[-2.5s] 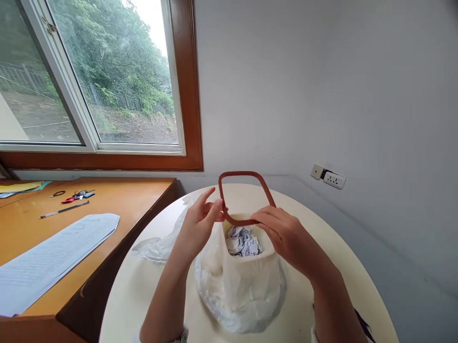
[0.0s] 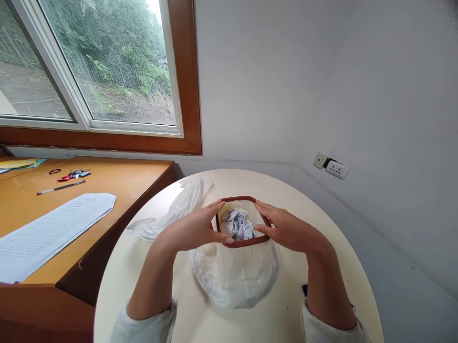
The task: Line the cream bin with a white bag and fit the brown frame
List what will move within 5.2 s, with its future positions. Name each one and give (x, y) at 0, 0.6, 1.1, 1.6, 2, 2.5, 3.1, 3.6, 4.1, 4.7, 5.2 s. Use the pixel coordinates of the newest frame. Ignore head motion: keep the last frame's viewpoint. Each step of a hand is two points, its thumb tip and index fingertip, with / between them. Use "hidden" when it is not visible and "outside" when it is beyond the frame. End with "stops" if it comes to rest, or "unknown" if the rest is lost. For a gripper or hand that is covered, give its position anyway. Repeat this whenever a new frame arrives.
brown plastic frame: (243, 221) (241, 221) (241, 216) (232, 182) (226, 176) stops
cream bin: (241, 246) (238, 247) (233, 239) (228, 199) (223, 193) (227, 192) stops
white bag with crumpled paper: (237, 258) (232, 259) (227, 252) (226, 207) (223, 199) (226, 197) stops
purple cloth: (305, 290) (305, 290) (305, 290) (305, 290) (305, 290) (305, 290) (274, 298) (213, 245) (207, 231) stops
left hand: (233, 238)/(232, 205) (229, 237)/(230, 202) (163, 183)/(161, 186) (153, 181)/(150, 184) (154, 182)/(148, 185) (155, 185)/(153, 183) (153, 185)/(150, 186) (154, 185)/(150, 188) (174, 187)/(171, 190) (226, 200)/(227, 197) (252, 292)/(253, 250)
right hand: (256, 224)/(252, 218) (253, 221)/(252, 206) (246, 242)/(234, 228) (229, 196)/(228, 193) (223, 193)/(221, 182) (296, 242)/(296, 247) (274, 330)/(270, 286) (199, 263)/(208, 238) (194, 241)/(202, 223) (274, 276)/(270, 248) unknown

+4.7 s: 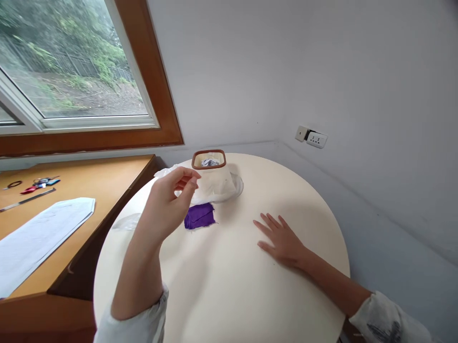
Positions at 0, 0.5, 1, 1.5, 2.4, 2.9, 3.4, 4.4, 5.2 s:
left hand: (197, 180)/(199, 178) (240, 259)/(238, 224) stops

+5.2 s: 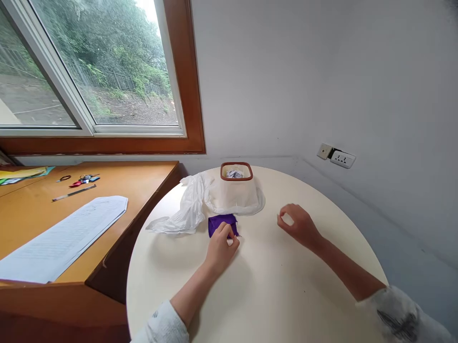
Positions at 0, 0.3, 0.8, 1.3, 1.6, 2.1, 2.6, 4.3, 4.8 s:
brown plastic frame: (236, 171) (236, 171) (236, 171) (236, 171) (236, 172) (237, 171) (251, 174) (256, 218) (257, 215)
cream bin: (236, 188) (236, 188) (236, 188) (235, 187) (235, 188) (237, 188) (248, 192) (254, 237) (253, 239)
white bag with crumpled paper: (235, 192) (235, 192) (235, 192) (234, 193) (235, 194) (236, 193) (245, 199) (256, 247) (256, 249)
purple cloth: (222, 224) (222, 224) (222, 224) (222, 224) (222, 224) (223, 225) (214, 223) (209, 254) (209, 254)
left hand: (233, 238)/(232, 239) (232, 237)/(231, 239) (232, 238)/(232, 240) (234, 236)/(237, 237) (234, 236)/(238, 229) (235, 238)/(237, 222) (227, 232)/(229, 229) (253, 256)/(228, 209) (253, 258)/(229, 210)
right hand: (282, 216)/(283, 219) (264, 185)/(265, 188) (249, 179)/(251, 182) (244, 183)/(237, 178) (244, 183)/(237, 177) (244, 181)/(239, 179) (257, 185)/(252, 185) (273, 241)/(270, 239) (273, 233)/(272, 234)

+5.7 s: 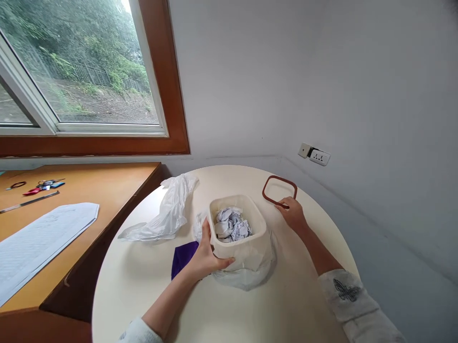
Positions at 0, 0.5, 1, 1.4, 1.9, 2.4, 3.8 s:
brown plastic frame: (280, 191) (278, 203) stops
white bag with crumpled paper: (239, 245) (242, 245) (243, 244) (243, 243) (241, 244) (239, 238) (244, 230)
left hand: (233, 258)/(211, 213) (236, 257)/(213, 215) (233, 255)/(211, 213) (212, 233)/(203, 209) (205, 238)/(202, 223) (196, 226)/(197, 223) (131, 216)/(116, 215)
right hand: (277, 204)/(279, 207) (277, 212)/(278, 214) (275, 213)/(276, 213) (277, 211)/(276, 215) (267, 225)/(272, 230) (277, 214)/(272, 214) (331, 215)/(326, 215)

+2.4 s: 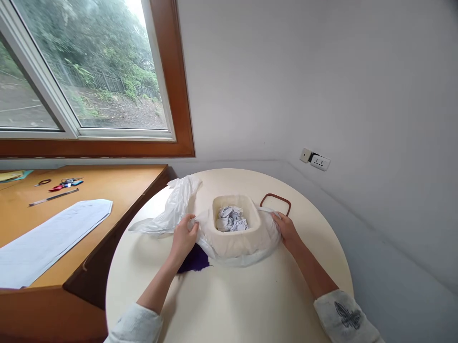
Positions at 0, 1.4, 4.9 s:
white bag with crumpled paper: (235, 233) (230, 217) (226, 298)
left hand: (198, 222)/(198, 219) (146, 205)/(134, 205) (255, 253)/(258, 250)
right hand: (271, 213)/(267, 214) (312, 213)/(309, 213) (249, 247)/(230, 221)

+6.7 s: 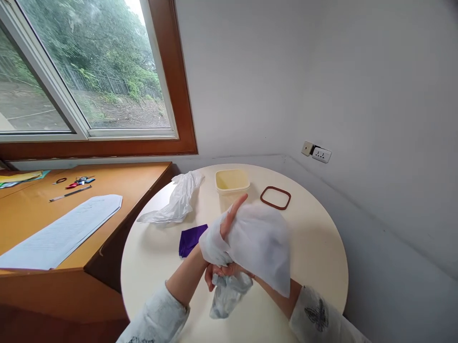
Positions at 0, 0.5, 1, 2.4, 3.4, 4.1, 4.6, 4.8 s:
white bag with crumpled paper: (254, 243) (248, 262) (240, 250) (239, 253) (241, 250) (241, 250) (240, 256) (241, 257)
left hand: (233, 210)/(244, 197) (240, 214)/(255, 231) (247, 224)/(242, 230) (247, 228)/(245, 231) (243, 220)/(246, 222) (244, 224)/(245, 226) (238, 227)/(236, 228) (234, 229)/(239, 228)

